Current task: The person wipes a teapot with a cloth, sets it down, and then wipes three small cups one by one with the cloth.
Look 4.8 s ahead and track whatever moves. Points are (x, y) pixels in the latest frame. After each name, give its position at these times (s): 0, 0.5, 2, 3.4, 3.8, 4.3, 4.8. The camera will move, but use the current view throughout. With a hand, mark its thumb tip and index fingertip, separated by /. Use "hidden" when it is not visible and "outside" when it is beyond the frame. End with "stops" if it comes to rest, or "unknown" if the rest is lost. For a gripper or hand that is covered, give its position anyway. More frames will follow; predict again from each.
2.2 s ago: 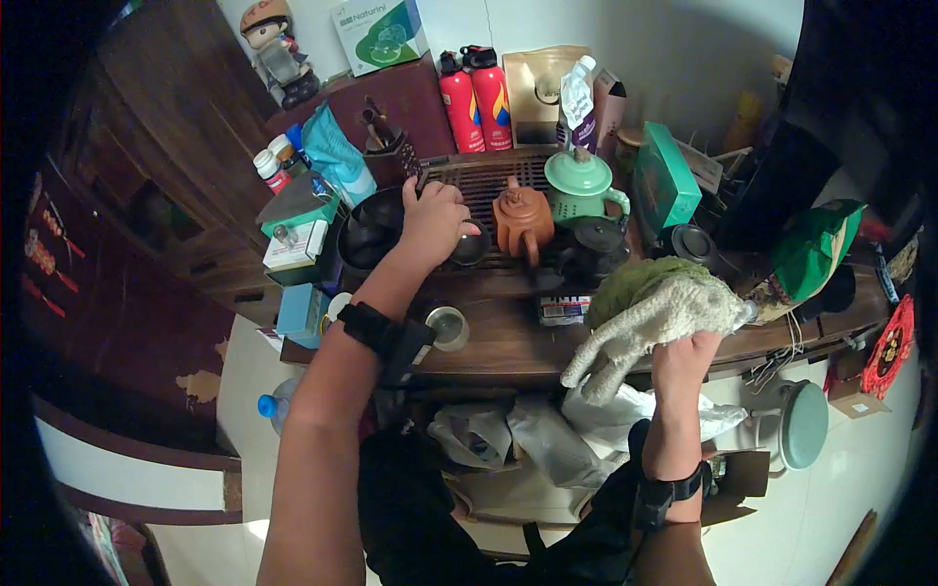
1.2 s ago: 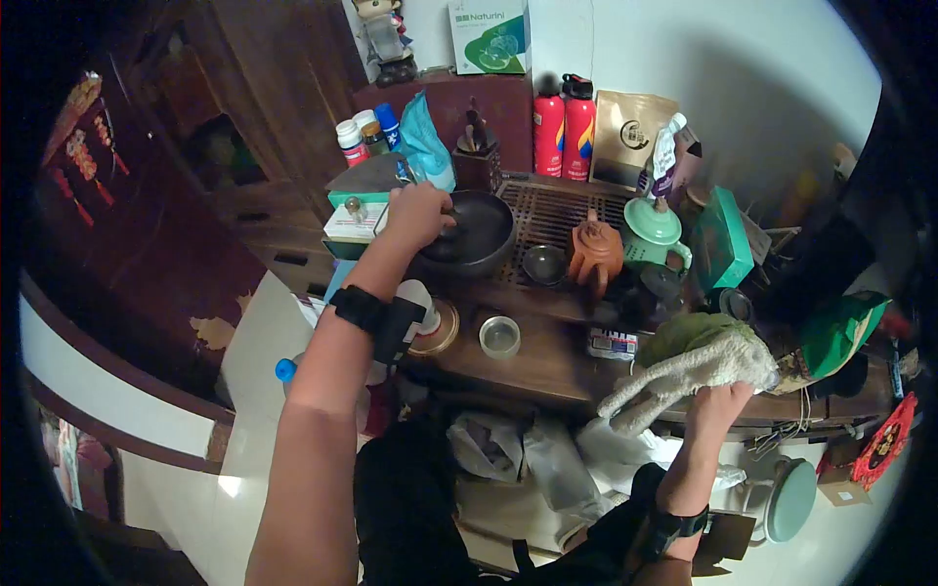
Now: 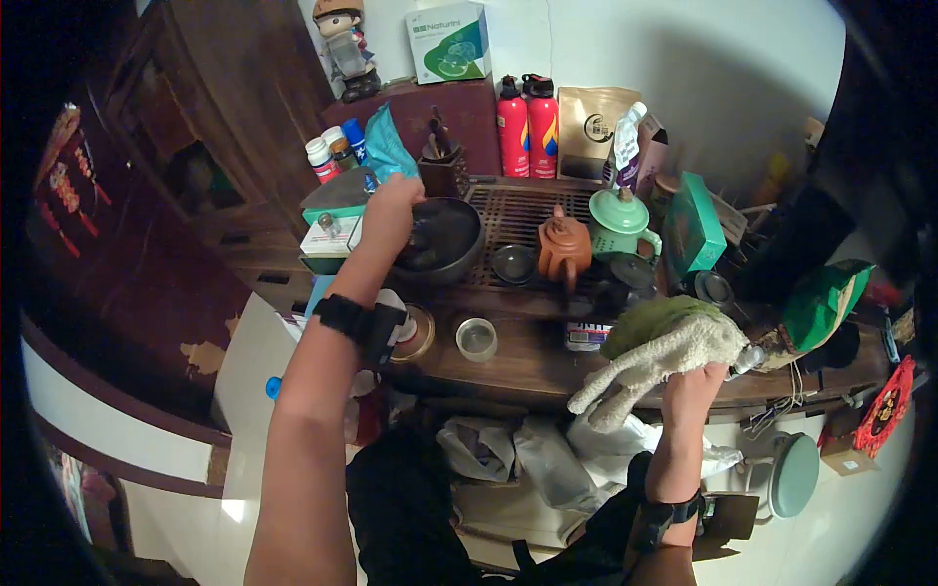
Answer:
green and white cloth: (663, 349) (608, 366) (614, 359) (607, 365) (602, 365) (599, 368) (606, 363)
small dark teacup: (418, 230) (573, 344) (567, 362) (565, 372) (563, 378) (556, 382) (540, 350)
left hand: (419, 199)/(419, 197) (549, 371)/(545, 355) (572, 384)/(569, 326) (562, 375)/(567, 346) (558, 372)/(569, 352) (554, 367)/(573, 360) (493, 333)/(548, 335)
right hand: (681, 331)/(683, 314) (601, 346)/(587, 312) (596, 372)/(595, 333) (589, 362)/(593, 335) (588, 369)/(590, 339) (588, 370)/(591, 344) (633, 332)/(624, 315)

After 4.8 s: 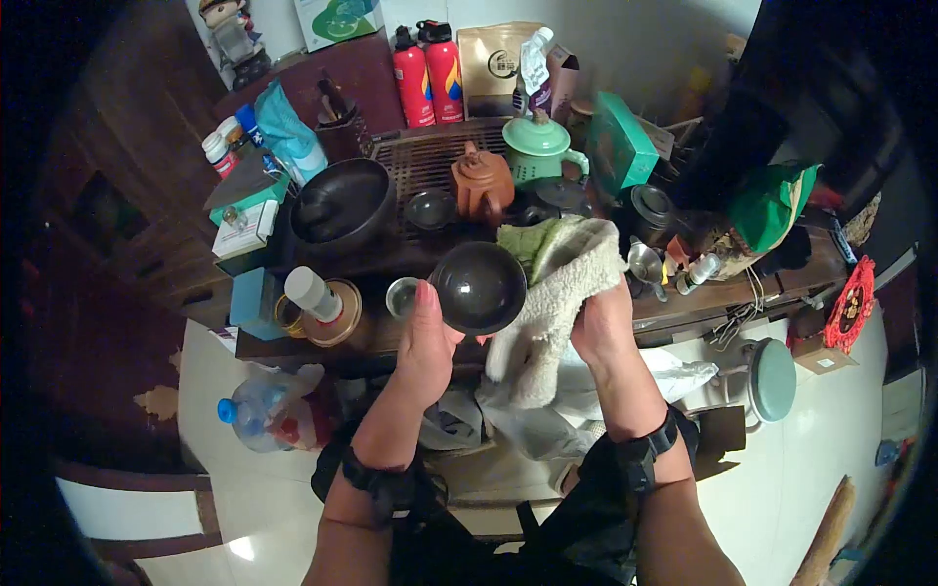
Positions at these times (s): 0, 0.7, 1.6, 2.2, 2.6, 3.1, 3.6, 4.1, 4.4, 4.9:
green and white cloth: (557, 290) (548, 294) (574, 264) (569, 290) (560, 296) (553, 274) (563, 282) (556, 310) (563, 285) (565, 299)
small dark teacup: (478, 287) (510, 294) (497, 285) (538, 329) (520, 304) (513, 316) (530, 307) (515, 305) (512, 307) (498, 279)
left hand: (418, 278)/(484, 270) (510, 319)/(498, 262) (488, 307)/(479, 289) (503, 347)/(503, 324) (509, 328)/(503, 313) (511, 327)/(497, 313) (508, 332)/(510, 319) (468, 317)/(479, 305) (503, 319)/(509, 306) (455, 300)/(471, 284)
right hand: (580, 249)/(565, 233) (547, 297)/(537, 256) (551, 279)/(556, 229) (561, 268)/(543, 246) (543, 279)/(534, 253) (541, 286)/(526, 260) (552, 268)/(531, 253) (555, 268)/(539, 245) (538, 299)/(537, 251) (544, 276)/(534, 245)

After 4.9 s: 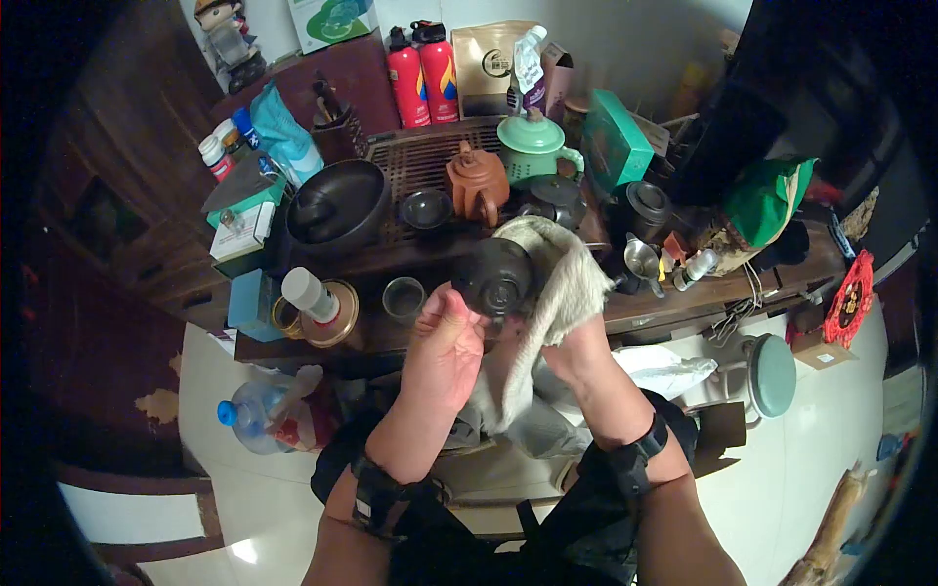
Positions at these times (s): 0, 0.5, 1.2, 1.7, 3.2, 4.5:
green and white cloth: (560, 296) (527, 286) (552, 285) (559, 280) (572, 284) (510, 313)
small dark teacup: (492, 277) (477, 270) (487, 272) (518, 309) (527, 312) (467, 278)
left hand: (450, 299)/(465, 282) (449, 294)/(461, 284) (458, 293)/(465, 280) (474, 306)/(487, 295) (499, 325)/(510, 324) (475, 302)/(474, 262)
right hand: (538, 273)/(528, 243) (510, 317)/(517, 253) (557, 259)/(529, 241) (548, 261)/(536, 241) (546, 297)/(543, 257) (502, 328)/(499, 291)

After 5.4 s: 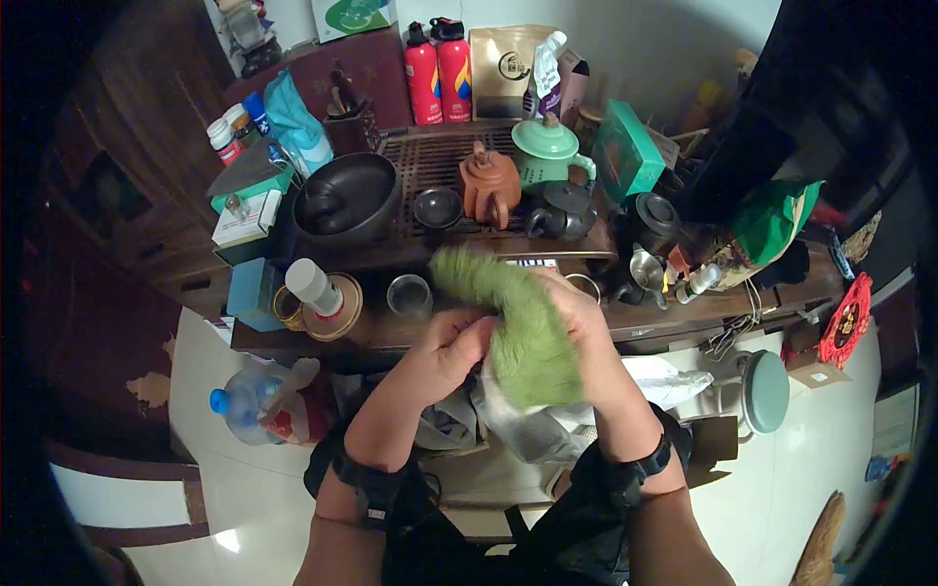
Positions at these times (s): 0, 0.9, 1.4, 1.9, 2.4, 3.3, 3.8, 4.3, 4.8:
green and white cloth: (525, 330) (559, 343) (598, 282) (631, 274) (618, 282) (589, 293) (579, 324) (574, 344) (558, 293)
small dark teacup: hidden (522, 298) (467, 265) (440, 193) stops
left hand: (487, 315)/(512, 305) (531, 345)/(507, 262) (439, 272)/(446, 254) (421, 173)/(414, 173) (426, 186)/(412, 175) (505, 329)/(509, 318) (540, 291)/(554, 243) (491, 296)/(501, 251) (345, 219)/(341, 204)
right hand: (511, 340)/(511, 286) (528, 313)/(508, 286) (607, 250)/(600, 232) (651, 239)/(635, 223) (643, 237)/(631, 221) (646, 264)/(636, 227) (574, 324)/(565, 257) (563, 291)/(525, 279) (616, 249)/(554, 230)

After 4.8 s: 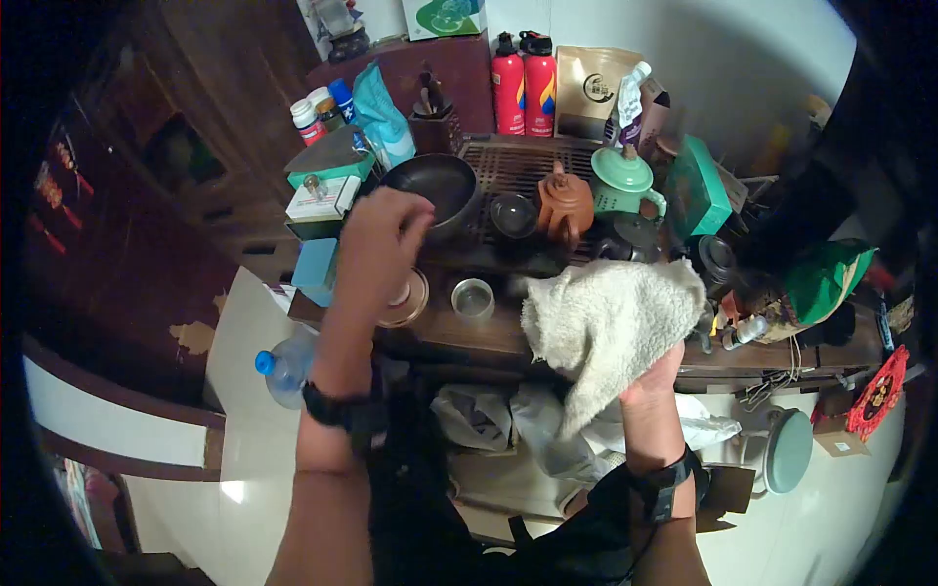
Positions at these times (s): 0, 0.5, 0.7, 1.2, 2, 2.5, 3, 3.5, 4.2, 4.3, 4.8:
green and white cloth: (613, 325) (605, 318) (607, 320) (605, 320) (609, 307) (579, 319) (620, 331) (634, 313) (601, 327) (609, 318) (602, 335)
small dark teacup: (405, 203) (405, 203) (404, 202) (409, 197) (542, 260) (585, 311) (622, 358) (615, 350) (597, 368) (604, 366) (596, 357)
left hand: (426, 222)/(424, 208) (391, 183)/(389, 178) (398, 192)/(395, 186) (400, 179)/(397, 185) (500, 264)/(506, 264) (573, 359)/(578, 344) (586, 371)/(593, 369) (577, 359)/(572, 360) (594, 380)/(582, 366) (590, 380)/(579, 368) (584, 367)/(581, 356)
right hand: (672, 293)/(619, 265) (670, 287)/(626, 259) (670, 289)/(626, 264) (664, 289)/(622, 265) (583, 346)/(589, 303) (587, 325)/(587, 284) (637, 299)/(609, 289) (671, 303)/(627, 282) (632, 306)/(611, 311) (642, 300)/(618, 298) (639, 296)/(611, 295)

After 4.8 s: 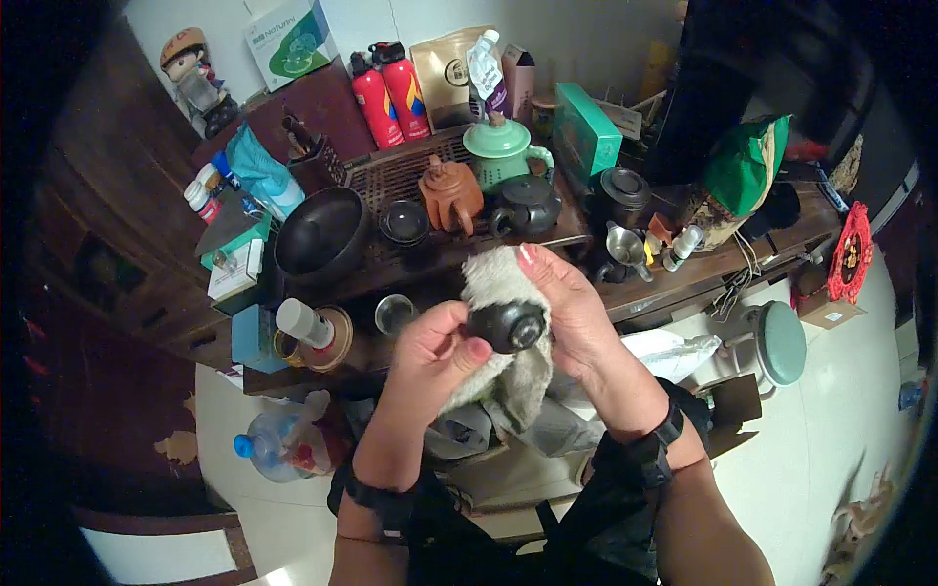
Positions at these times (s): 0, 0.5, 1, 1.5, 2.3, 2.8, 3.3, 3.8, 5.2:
green and white cloth: (506, 300) (504, 313) (483, 316) (497, 306) (494, 307) (521, 287) (516, 282) (526, 290) (527, 289)
small dark teacup: (507, 325) (471, 284) (459, 281) (465, 281) (460, 281) (470, 283) (467, 281) (476, 285) (496, 292)
left hand: (497, 339)/(492, 329) (476, 329)/(471, 299) (463, 325)/(457, 288) (472, 324)/(467, 305) (466, 318)/(465, 312) (466, 320)/(466, 306) (465, 320)/(463, 308) (469, 318)/(467, 305) (502, 332)/(467, 271)
right hand: (528, 248)/(500, 258) (524, 272)/(494, 260) (485, 319)/(478, 275) (510, 257)/(488, 243) (490, 288)/(478, 258) (537, 244)/(501, 241) (524, 262)/(499, 236) (534, 255)/(501, 247) (523, 257)/(502, 254)

